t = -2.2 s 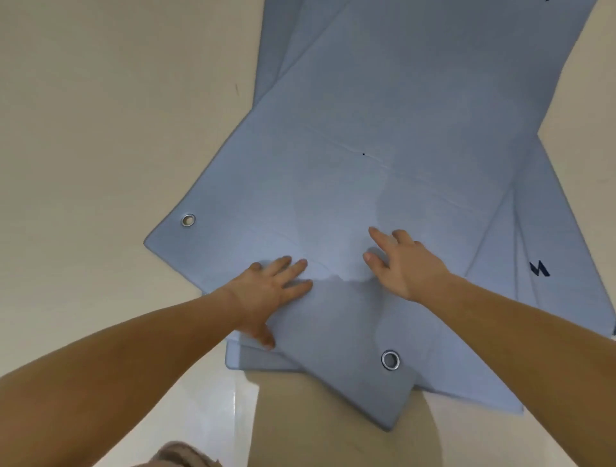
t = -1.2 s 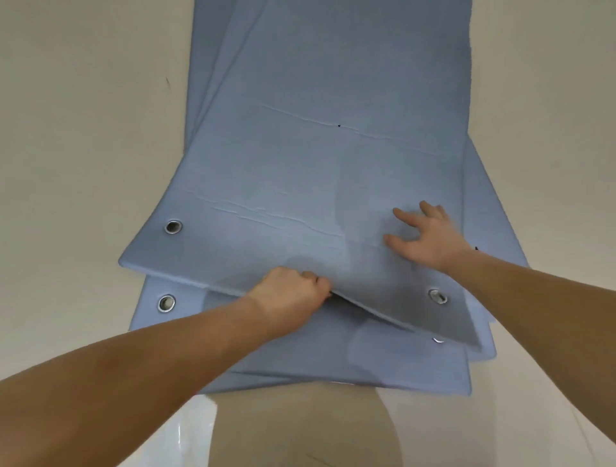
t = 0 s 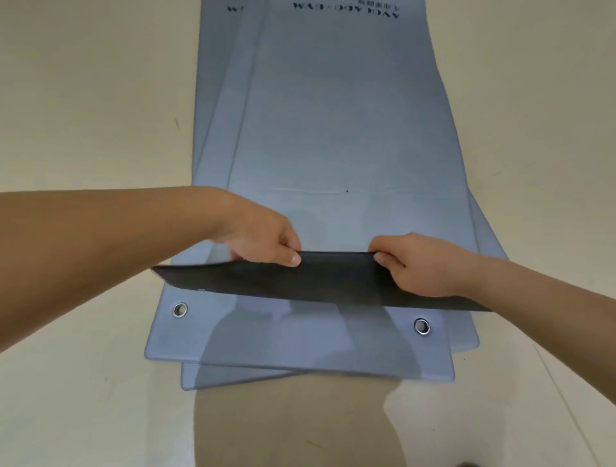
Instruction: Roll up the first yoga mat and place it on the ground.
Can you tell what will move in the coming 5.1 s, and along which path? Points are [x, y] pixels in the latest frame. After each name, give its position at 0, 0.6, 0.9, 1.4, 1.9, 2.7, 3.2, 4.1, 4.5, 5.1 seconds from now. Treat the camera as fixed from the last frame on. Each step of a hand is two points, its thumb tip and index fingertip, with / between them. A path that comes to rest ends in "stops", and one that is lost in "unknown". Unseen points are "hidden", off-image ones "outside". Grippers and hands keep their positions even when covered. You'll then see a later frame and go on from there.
blue-gray yoga mat with black underside: [342, 164] [345, 167] [346, 166] [344, 169] [341, 192] [343, 186] [340, 191] [337, 215] [337, 212] [341, 210]
left hand: [297, 255]/[283, 268] [294, 281]/[328, 219] [300, 268]/[332, 214] [289, 275]/[323, 223] [279, 313]/[322, 272] [292, 285]/[309, 207] [283, 269]/[300, 211] [293, 285]/[304, 235] [290, 309]/[312, 235] [293, 287]/[315, 235]
right hand: [376, 250]/[371, 257] [347, 254]/[360, 218] [364, 291]/[355, 216] [356, 291]/[345, 220] [384, 322]/[348, 269] [362, 223]/[366, 212] [362, 278]/[343, 210] [380, 296]/[345, 239] [367, 268]/[349, 214] [372, 290]/[350, 225]

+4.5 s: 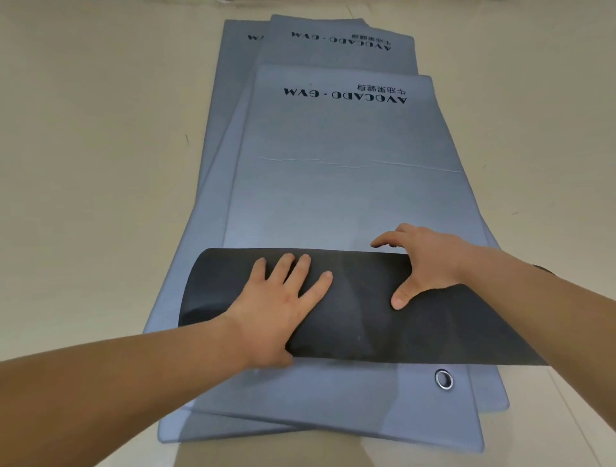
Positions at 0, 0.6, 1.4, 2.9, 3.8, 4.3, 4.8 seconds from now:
blue-gray yoga mat with black underside: [348, 241] [356, 242] [353, 224] [355, 251] [352, 235] [348, 213] [335, 209]
left hand: [299, 352]/[330, 267] [306, 327]/[334, 266] [315, 304]/[320, 226] [289, 325]/[315, 255] [269, 310]/[280, 213] [255, 278]/[271, 212] [265, 269]/[270, 187]
right hand: [391, 309]/[370, 245] [401, 338]/[374, 258] [380, 268]/[359, 205] [405, 320]/[366, 241] [338, 222]/[356, 184] [335, 283]/[338, 184] [341, 269]/[335, 175]

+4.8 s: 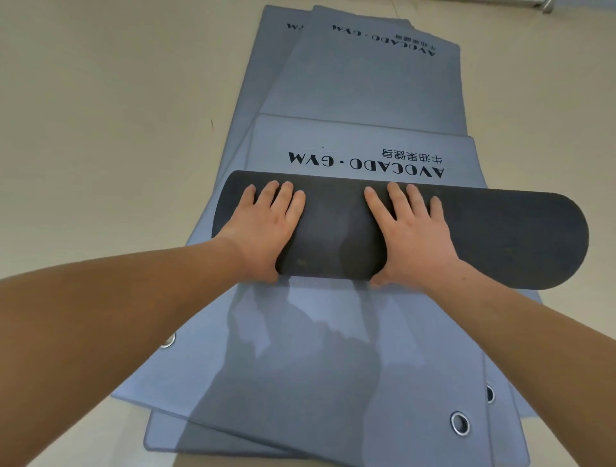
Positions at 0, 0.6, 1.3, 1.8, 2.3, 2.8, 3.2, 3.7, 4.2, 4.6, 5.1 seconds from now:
blue-gray yoga mat with black underside: [366, 221] [375, 305] [380, 248] [364, 219] [365, 217] [374, 236] [304, 225] [198, 187] [120, 176] [69, 167] [57, 171]
left hand: [281, 276]/[298, 189] [264, 358]/[285, 295] [289, 286]/[291, 234] [278, 280]/[285, 185] [276, 274]/[283, 202] [309, 307]/[290, 236] [295, 313]/[248, 268] [139, 243]/[132, 190] [47, 265]/[46, 219] [61, 278]/[34, 222] [15, 250]/[4, 260]
right hand: [364, 288]/[371, 184] [410, 359]/[363, 253] [341, 228]/[353, 181] [337, 278]/[348, 177] [351, 268]/[346, 173] [356, 261]/[427, 215] [293, 249]/[340, 185] [180, 226]/[211, 181] [123, 224]/[125, 193] [41, 213]/[71, 163] [22, 179]/[73, 176]

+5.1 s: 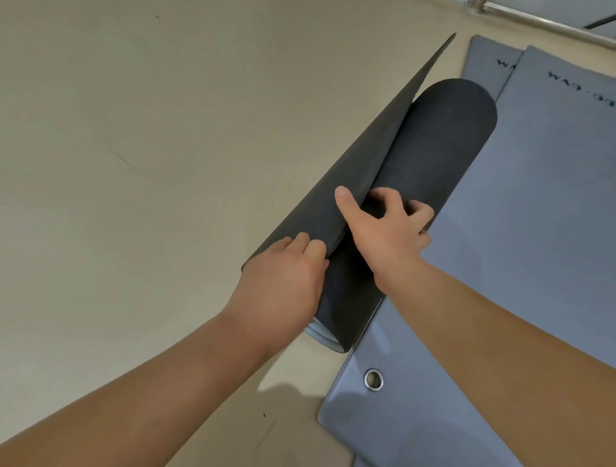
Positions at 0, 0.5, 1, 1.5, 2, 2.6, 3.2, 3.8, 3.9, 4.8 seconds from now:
blue-gray yoga mat with black underside: [380, 197] [380, 208] [295, 232] [172, 222] [144, 223] [50, 192] [5, 186] outside stops
left hand: [318, 263]/[309, 271] [297, 321]/[309, 295] [196, 395]/[211, 350] [176, 418]/[127, 330] [112, 398]/[70, 315] [28, 338]/outside outside [16, 340]/outside [15, 340]/outside [132, 312]/[127, 283]
right hand: [339, 193]/[363, 197] [365, 239]/[374, 207] [218, 296]/[238, 247] [149, 268]/[120, 270] [152, 336]/[187, 244] [29, 292]/[84, 202] outside/[3, 223] outside [18, 295]/outside [137, 295]/[151, 270]

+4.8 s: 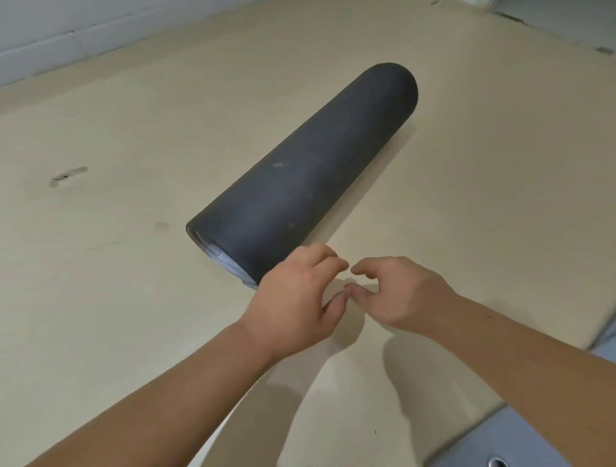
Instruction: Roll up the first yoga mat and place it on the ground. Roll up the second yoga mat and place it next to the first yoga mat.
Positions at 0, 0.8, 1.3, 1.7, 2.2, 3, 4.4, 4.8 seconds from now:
blue-gray yoga mat with black underside: [501, 445] [501, 445] outside outside outside outside outside outside
left hand: [346, 292]/[343, 268] outside outside outside outside outside outside outside
right hand: [346, 280]/[349, 264] outside outside outside outside outside outside outside

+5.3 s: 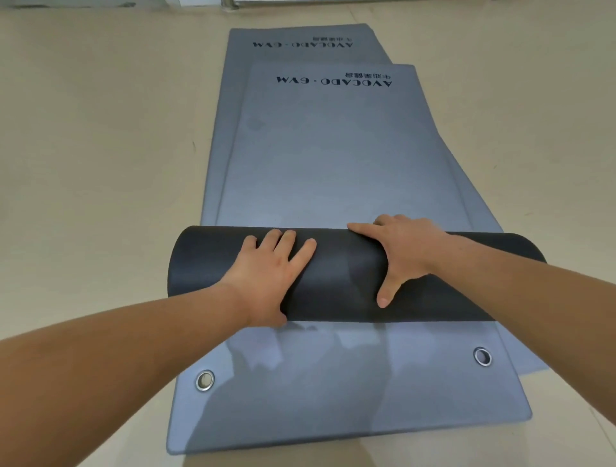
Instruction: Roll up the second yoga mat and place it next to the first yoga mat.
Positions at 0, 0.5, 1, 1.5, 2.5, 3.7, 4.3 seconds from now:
blue-gray yoga mat with black underside: [337, 217] [337, 212] [343, 249] [339, 233] [341, 250] [338, 265] [327, 245]
left hand: [289, 317]/[312, 237] [294, 311]/[312, 228] [296, 354]/[319, 286] [300, 335]/[304, 242] [296, 306]/[304, 238] [280, 340]/[305, 265] [266, 267]/[271, 226]
right hand: [375, 307]/[350, 224] [379, 313]/[357, 231] [425, 351]/[366, 270] [390, 256]/[374, 206] [379, 336]/[357, 225] [388, 332]/[344, 246] [357, 307]/[324, 221]

